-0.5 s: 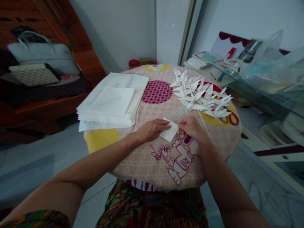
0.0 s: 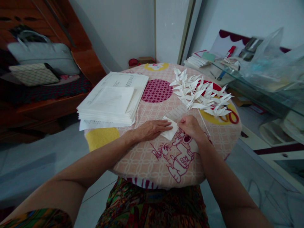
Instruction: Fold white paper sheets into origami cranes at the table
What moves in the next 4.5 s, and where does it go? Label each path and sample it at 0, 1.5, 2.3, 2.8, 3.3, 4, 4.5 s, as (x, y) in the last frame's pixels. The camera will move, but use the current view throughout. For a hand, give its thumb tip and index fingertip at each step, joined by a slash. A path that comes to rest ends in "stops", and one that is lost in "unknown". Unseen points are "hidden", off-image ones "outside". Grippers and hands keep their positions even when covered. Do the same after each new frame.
left hand: (162, 131)/(172, 128) (163, 141)/(172, 132) (161, 139)/(170, 135) (163, 139)/(171, 133) (160, 128)/(164, 122) (168, 133)/(175, 126) (171, 132)/(179, 128)
right hand: (180, 124)/(179, 128) (178, 136)/(170, 136) (177, 139)/(168, 138) (178, 142)/(169, 141) stops

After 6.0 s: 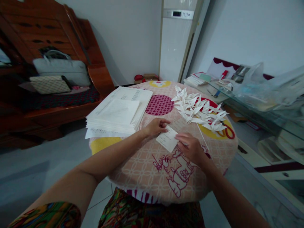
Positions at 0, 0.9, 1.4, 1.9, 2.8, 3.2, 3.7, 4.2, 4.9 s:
small folded white paper square: (168, 138) (165, 129) (167, 127) (167, 125) (167, 132) stops
left hand: (168, 132)/(171, 124) (168, 121)/(165, 123) (169, 125)/(167, 125) (165, 123)/(164, 119) (161, 128)/(167, 123) (163, 134)/(168, 133) (166, 142)/(170, 136) (167, 136)/(167, 138) (165, 132)/(163, 133)
right hand: (180, 142)/(174, 138) (169, 123)/(170, 125) (172, 121)/(173, 124) (172, 125)/(174, 127) (174, 129)/(172, 129) (174, 133)/(169, 135) (174, 135)/(169, 136) (172, 137)/(171, 139) (171, 134)/(172, 136)

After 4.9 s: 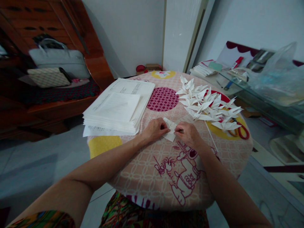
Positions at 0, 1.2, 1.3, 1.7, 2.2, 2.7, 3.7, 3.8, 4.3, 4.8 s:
left hand: (169, 130)/(166, 131) (168, 130)/(165, 130) (168, 130)/(165, 130) (168, 129)/(166, 130) (157, 134)/(157, 133) (158, 132)/(158, 132) (165, 130)/(162, 131) (165, 131)/(162, 131) (166, 130)/(162, 131) (163, 132)/(161, 131)
right hand: (175, 132)/(175, 134) (176, 136)/(175, 139) (177, 135)/(175, 140) (177, 136)/(175, 140) (176, 137)/(175, 142) (176, 136)/(175, 141) (176, 137)/(175, 142) (176, 137)/(176, 142) (176, 137)/(174, 140) (175, 136)/(174, 140)

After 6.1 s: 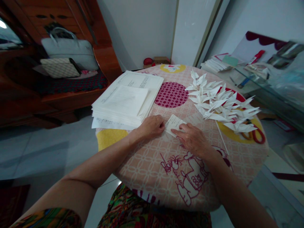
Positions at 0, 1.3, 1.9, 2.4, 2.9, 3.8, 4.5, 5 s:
small folded white paper square: (174, 126) (175, 125) (175, 125) (177, 125) (177, 124) (175, 125) (178, 135) (180, 134)
left hand: (163, 126)/(162, 127) (163, 136)/(168, 133) (174, 139)/(180, 135) (176, 140)/(180, 135) (176, 141)/(182, 135) (174, 120)/(171, 120) (183, 129)/(181, 127) (180, 129)/(177, 127)
right hand: (178, 137)/(172, 131) (178, 135)/(175, 133) (179, 134)/(178, 136) (188, 131)/(182, 133) (187, 129)/(179, 129) (182, 128)/(183, 113) (181, 131)/(182, 114) (183, 129)/(180, 127)

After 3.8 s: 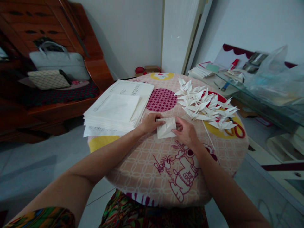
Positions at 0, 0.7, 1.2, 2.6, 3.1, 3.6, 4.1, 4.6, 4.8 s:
small folded white paper square: (167, 127) (169, 136) (171, 135) (168, 132) (166, 130) (171, 135) (166, 130) (167, 134) (168, 135)
left hand: (165, 123)/(162, 123) (173, 130)/(171, 129) (170, 131)/(168, 129) (167, 122)/(163, 125) (165, 121)/(161, 123) (170, 125)/(166, 128) (164, 121)/(160, 124) (162, 128)/(162, 126) (161, 130)/(165, 130)
right hand: (173, 130)/(173, 116) (171, 132)/(172, 117) (173, 130)/(171, 129) (173, 130)/(176, 132) (177, 130)/(178, 130) (174, 130)/(174, 130) (178, 130)/(179, 130) (181, 133)/(180, 135) (180, 134)/(176, 133)

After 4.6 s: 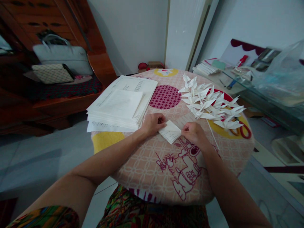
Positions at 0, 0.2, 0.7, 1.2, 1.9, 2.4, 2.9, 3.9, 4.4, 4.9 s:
left hand: (165, 125)/(165, 123) (164, 128)/(168, 128) (166, 141)/(168, 135) (168, 138)/(168, 137) (165, 134)/(164, 138) (164, 133)/(163, 137) (163, 135)/(162, 135) (163, 135)/(168, 133) (163, 141)/(167, 137) (164, 141)/(167, 141)
right hand: (185, 131)/(184, 133) (183, 132)/(179, 131) (173, 143)/(169, 137) (173, 137)/(171, 140) (174, 133)/(173, 136) (173, 132)/(169, 130) stops

